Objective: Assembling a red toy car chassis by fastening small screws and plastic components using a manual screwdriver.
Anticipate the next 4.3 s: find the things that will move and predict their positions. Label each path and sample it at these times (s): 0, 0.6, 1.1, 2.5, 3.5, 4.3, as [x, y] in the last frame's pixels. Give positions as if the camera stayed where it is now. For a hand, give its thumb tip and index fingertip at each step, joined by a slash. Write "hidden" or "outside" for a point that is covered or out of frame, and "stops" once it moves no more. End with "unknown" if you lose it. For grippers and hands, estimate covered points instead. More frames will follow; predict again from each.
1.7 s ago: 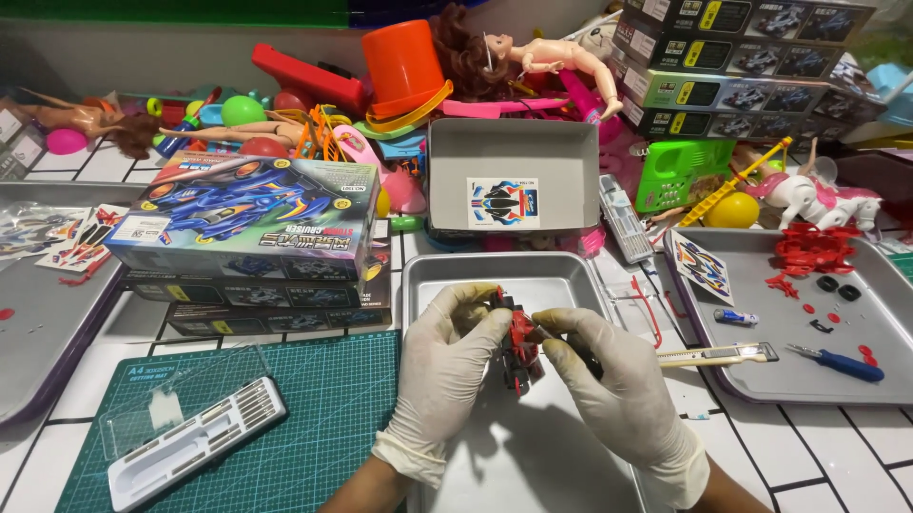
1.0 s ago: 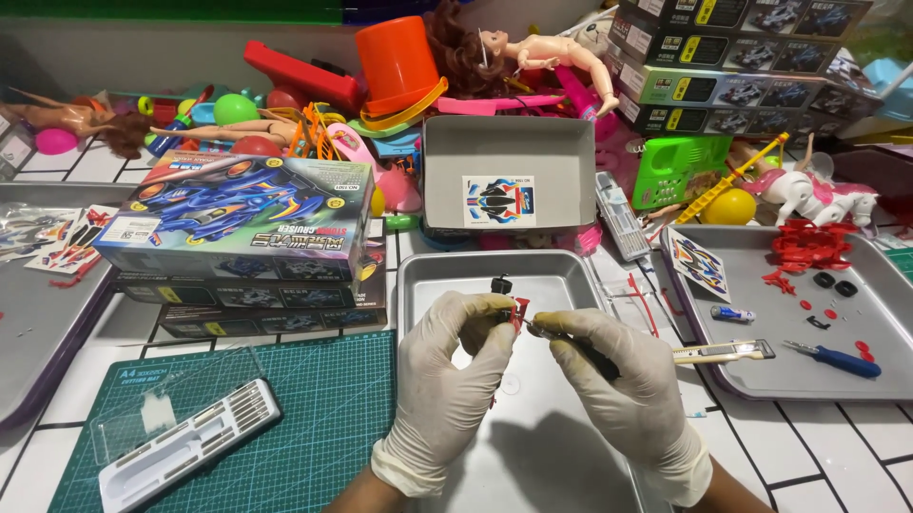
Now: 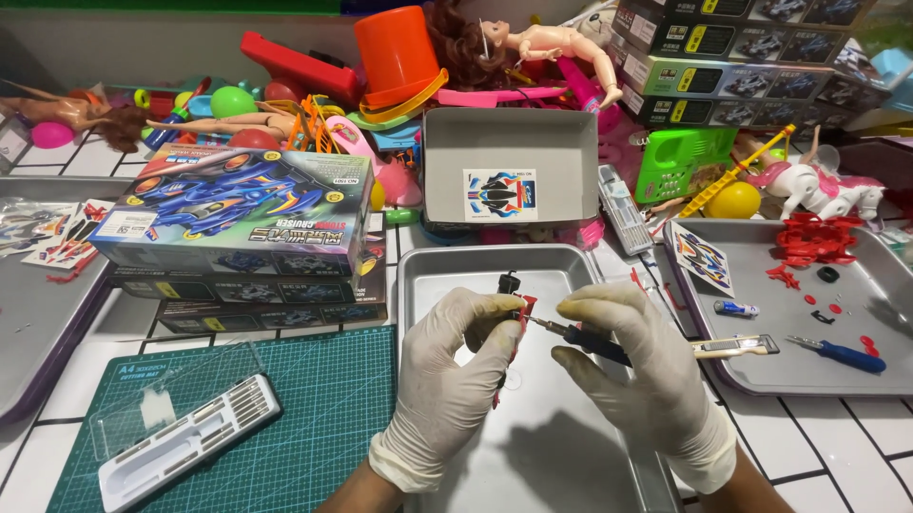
red and black toy car chassis: [511, 322] [527, 324] [516, 315] [516, 310] [519, 306] [527, 306]
right hand: [559, 350]/[569, 306] [573, 349]/[572, 317] [562, 345]/[566, 324] [572, 331]/[581, 312] [569, 347]/[571, 311] [572, 361]/[587, 310]

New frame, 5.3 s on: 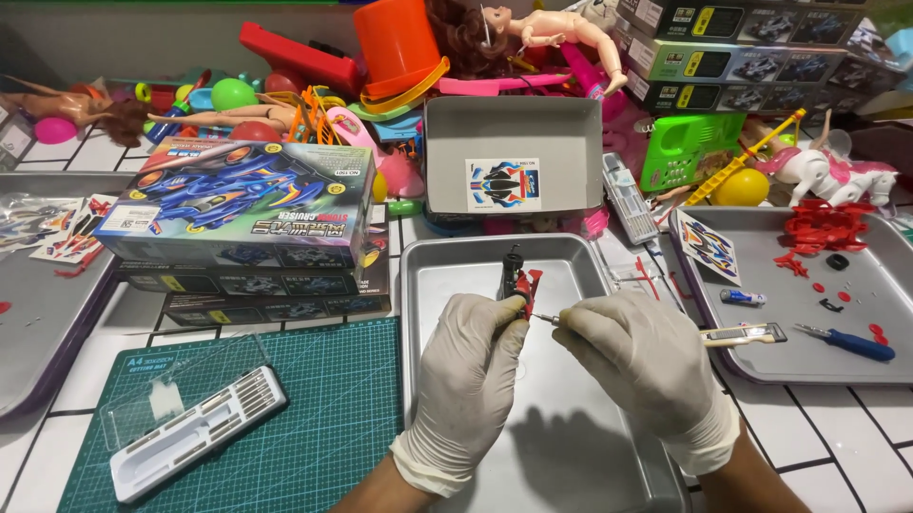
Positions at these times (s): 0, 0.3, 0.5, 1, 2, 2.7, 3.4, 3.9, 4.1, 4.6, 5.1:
red and black toy car chassis: [521, 292] [523, 293] [525, 293] [527, 296] [525, 299] [525, 299] [525, 299] [526, 301] [532, 302] [528, 301] [510, 308]
blue-handled screwdriver: [571, 323] [569, 322] [572, 322] [590, 322] [589, 317] [591, 321] [583, 319] [586, 320] [589, 320] [587, 321] [644, 270]
left hand: [516, 322]/[521, 302] [516, 323]/[522, 303] [517, 322]/[523, 302] [517, 322]/[520, 298] [511, 320]/[515, 297] [513, 318]/[514, 299] [513, 322]/[519, 300] [510, 321]/[514, 299] [519, 325]/[521, 302] [513, 320]/[517, 298] [477, 291]/[478, 259]
right hand: [563, 330]/[568, 314] [562, 321]/[567, 307] [561, 323]/[567, 308] [568, 321]/[591, 305] [573, 320]/[604, 296] [570, 325]/[606, 298] [573, 325]/[583, 300] [577, 322]/[591, 309] [579, 327]/[586, 300] [578, 330]/[587, 305] [626, 282]/[646, 259]

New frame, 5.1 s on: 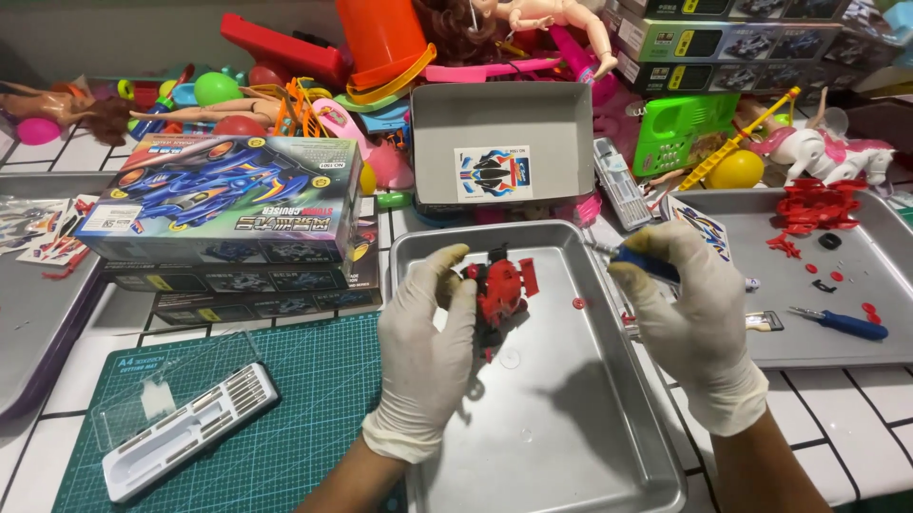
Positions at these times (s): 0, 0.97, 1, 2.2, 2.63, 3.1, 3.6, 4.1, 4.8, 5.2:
red and black toy car chassis: [498, 299] [503, 299] [503, 299] [491, 336] [504, 346] [544, 394] [545, 398] [541, 400] [541, 399] [509, 350]
blue-handled screwdriver: [633, 258] [580, 267] [580, 266] [582, 263] [585, 256] [564, 275] [566, 279] [562, 281] [567, 279] [620, 269]
small red plastic roller: [578, 302] hidden hidden [552, 279] [556, 277] [541, 308] [541, 312] [539, 315] [538, 314] [486, 274]
left hand: [464, 283]/[464, 251] [524, 310]/[479, 240] [526, 310]/[479, 237] [518, 323]/[464, 242] [527, 331]/[496, 254] [553, 374]/[555, 309] [555, 378]/[543, 319] [555, 379]/[542, 327] [554, 379]/[540, 322] [515, 324]/[487, 278]
right hand: [615, 270]/[635, 246] [586, 289]/[588, 289] [585, 290]/[589, 290] [553, 278]/[550, 268] [557, 275]/[557, 269] [547, 304]/[549, 304] [549, 308]/[552, 306] [545, 310]/[554, 314] [549, 308]/[557, 308] [586, 282]/[586, 268]

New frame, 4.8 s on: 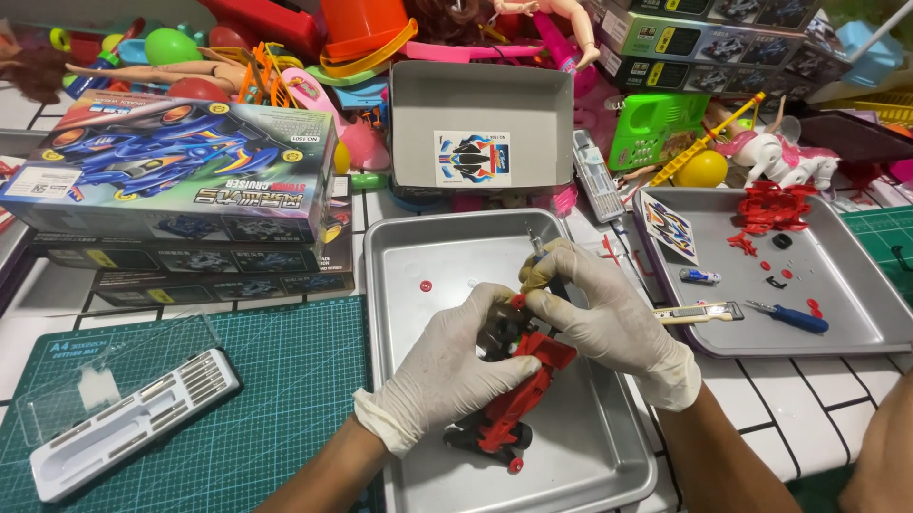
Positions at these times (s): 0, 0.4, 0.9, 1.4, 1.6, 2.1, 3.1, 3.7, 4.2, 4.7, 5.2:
red and black toy car chassis: [518, 386] [486, 338] [451, 324] [453, 329] [457, 327] [475, 340] stops
blue-handled screwdriver: [548, 266] [599, 258] [580, 325] [590, 280] [550, 223] [520, 237] [521, 238] [523, 237] [530, 239] [521, 244] [516, 238]
small red plastic roller: [518, 301] [465, 260] [424, 246] [438, 248] [443, 249] [469, 262] [474, 266] stops
left hand: [532, 366]/[519, 309] [493, 311]/[466, 264] [461, 289]/[433, 246] [469, 297]/[447, 253] [475, 296]/[452, 258] [496, 317]/[475, 267] [506, 319]/[482, 274] [502, 316]/[483, 275] [504, 331]/[491, 275] [505, 333]/[491, 272] [503, 323]/[489, 270]
right hand: [530, 295]/[537, 295] [565, 270]/[565, 256] [578, 356]/[586, 356] [573, 327]/[568, 315] [511, 260]/[517, 250] [493, 268]/[500, 264] [492, 268]/[495, 265] [491, 268]/[496, 264] [502, 267]/[504, 246] [501, 276]/[501, 264] [502, 270]/[496, 257]

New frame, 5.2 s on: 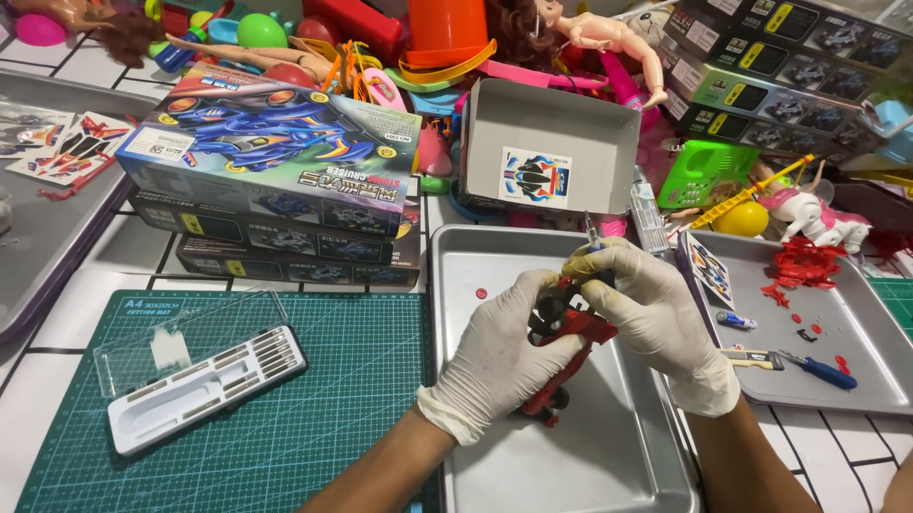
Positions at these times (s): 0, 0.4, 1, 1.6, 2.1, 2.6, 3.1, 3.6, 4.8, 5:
blue-handled screwdriver: [601, 258] [600, 258] [603, 279] [585, 295] [590, 268] [569, 297] [634, 273] [591, 287] stops
small red plastic roller: [565, 282] [542, 271] [545, 275] [534, 298] stops
left hand: [582, 337]/[570, 285] [564, 320]/[548, 273] [510, 275]/[533, 270] [508, 292]/[517, 259] [492, 289]/[512, 250] [487, 266]/[495, 238] [491, 268]/[494, 243] [500, 267]/[491, 238] [529, 284]/[532, 265] [532, 287]/[534, 264]
right hand: [583, 287]/[576, 274] [570, 295]/[568, 263] [569, 316]/[567, 276] [565, 331]/[551, 297] [587, 290]/[570, 292] [562, 315]/[549, 316] [608, 277]/[599, 267] [575, 305]/[573, 259] [577, 301]/[568, 274] [575, 298]/[569, 272]

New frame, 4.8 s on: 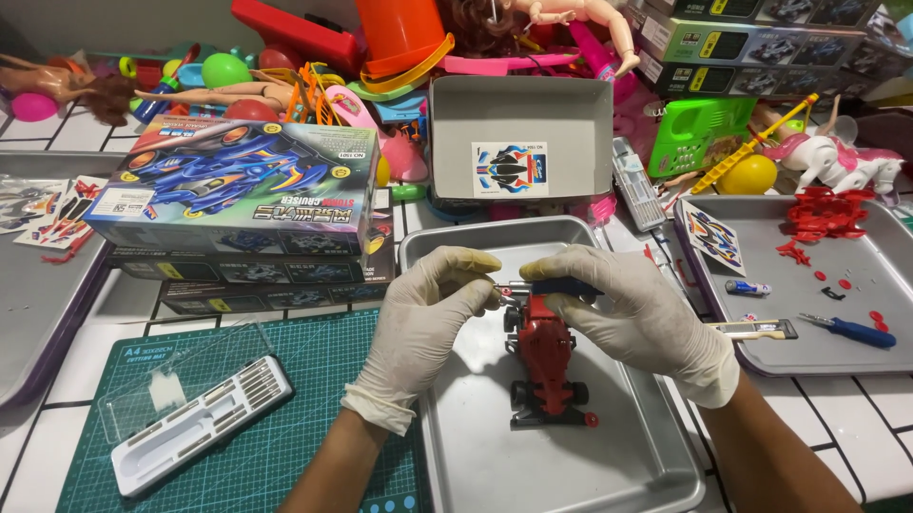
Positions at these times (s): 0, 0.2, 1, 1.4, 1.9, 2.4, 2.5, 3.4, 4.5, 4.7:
red and black toy car chassis: [545, 355] [545, 355] [545, 355] [545, 355] [545, 355] [557, 375] [552, 376] [471, 337] [464, 330] [463, 329]
blue-handled screwdriver: [551, 288] [550, 288] [552, 287] [555, 276] [597, 237] [602, 244] [603, 243] [599, 228] stops
left hand: [494, 285]/[495, 265] [497, 288]/[497, 264] [500, 287]/[507, 264] [458, 259]/[491, 254] [512, 313]/[512, 277] [566, 359]/[539, 301] [569, 358]/[539, 300] [486, 324]/[450, 251] [476, 318]/[405, 238] [474, 316]/[411, 236]
right hand: [544, 297]/[527, 271] [540, 294]/[528, 269] [542, 296]/[532, 271] [549, 288]/[540, 259] [585, 244]/[581, 213] [590, 244]/[585, 217] [592, 243]/[586, 214] [592, 230]/[587, 200] [588, 230]/[577, 210] [592, 227]/[577, 208]

